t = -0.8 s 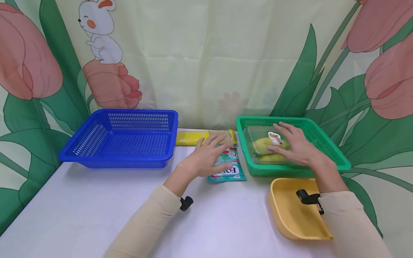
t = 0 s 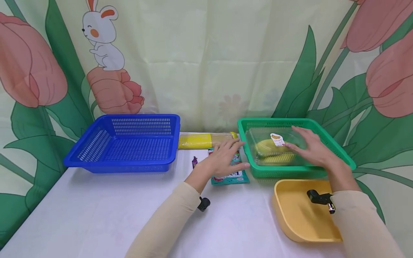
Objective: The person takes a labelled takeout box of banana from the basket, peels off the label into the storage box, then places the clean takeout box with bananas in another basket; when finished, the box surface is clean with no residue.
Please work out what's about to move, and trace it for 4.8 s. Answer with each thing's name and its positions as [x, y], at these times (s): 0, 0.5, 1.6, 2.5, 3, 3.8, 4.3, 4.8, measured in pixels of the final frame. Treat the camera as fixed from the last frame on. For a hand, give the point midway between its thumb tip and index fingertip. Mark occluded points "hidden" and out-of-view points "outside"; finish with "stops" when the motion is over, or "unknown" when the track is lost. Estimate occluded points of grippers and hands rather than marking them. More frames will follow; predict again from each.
clear plastic box of bananas: [278, 146] [278, 146] [278, 145] [280, 144] [283, 144] [290, 139] [290, 132] [281, 131]
white banana label sticker: [277, 140] [277, 140] [276, 138] [277, 139] [279, 139] [289, 133] [291, 125] [282, 122]
left hand: [250, 154] [255, 154] [256, 156] [257, 155] [257, 155] [256, 155] [253, 156] [237, 156]
right hand: [292, 136] [298, 135] [301, 131] [311, 135] [315, 137] [328, 133] [331, 127] [320, 124]

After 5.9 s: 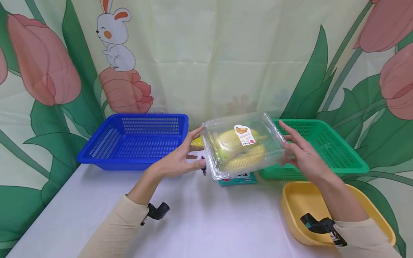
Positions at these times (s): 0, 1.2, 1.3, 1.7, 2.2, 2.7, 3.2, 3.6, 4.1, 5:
clear plastic box of bananas: [244, 145] [219, 171] [219, 174] [217, 180] [215, 193] [213, 197] stops
white banana label sticker: [245, 135] [219, 163] [218, 165] [217, 171] [214, 183] [213, 187] [212, 189] stops
left hand: [207, 143] [186, 166] [185, 168] [184, 175] [186, 190] [185, 194] [184, 194] [185, 197] [192, 198] [193, 203]
right hand: [285, 131] [261, 167] [260, 170] [258, 179] [252, 191] [250, 198] [249, 197] [247, 193] [243, 198] [242, 197]

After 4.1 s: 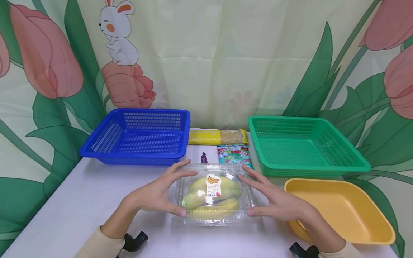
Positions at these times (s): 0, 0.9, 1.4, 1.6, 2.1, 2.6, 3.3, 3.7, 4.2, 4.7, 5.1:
right hand: [245, 194] [244, 194] [241, 190] [237, 188] [226, 191] [220, 196] [220, 199] [220, 195] [220, 189] [217, 196] [220, 193]

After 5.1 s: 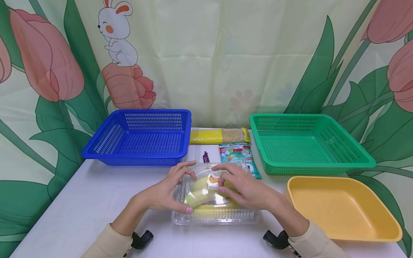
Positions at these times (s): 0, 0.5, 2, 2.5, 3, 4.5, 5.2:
white banana label sticker: [214, 181] [214, 181] [214, 180] [215, 178] [216, 177] [235, 166] [260, 167]
right hand: [222, 192] [222, 190] [223, 186] [224, 183] [225, 182] [244, 170] [269, 171]

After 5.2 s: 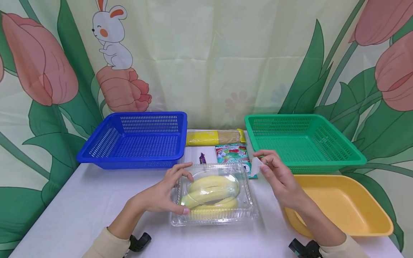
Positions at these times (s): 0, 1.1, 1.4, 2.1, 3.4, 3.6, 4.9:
white banana label sticker: [256, 166] [297, 171] [307, 174] [320, 183] [317, 192] [318, 196] [315, 204]
right hand: [264, 170] [306, 176] [317, 180] [329, 188] [324, 197] [323, 200] [321, 207]

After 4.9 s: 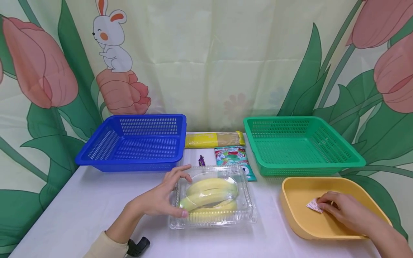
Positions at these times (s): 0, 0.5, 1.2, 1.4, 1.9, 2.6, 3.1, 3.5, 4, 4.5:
right hand: [321, 209] [315, 208] [312, 205] [314, 204] [312, 209] [315, 196] [308, 187] [290, 181] [260, 177] [241, 184]

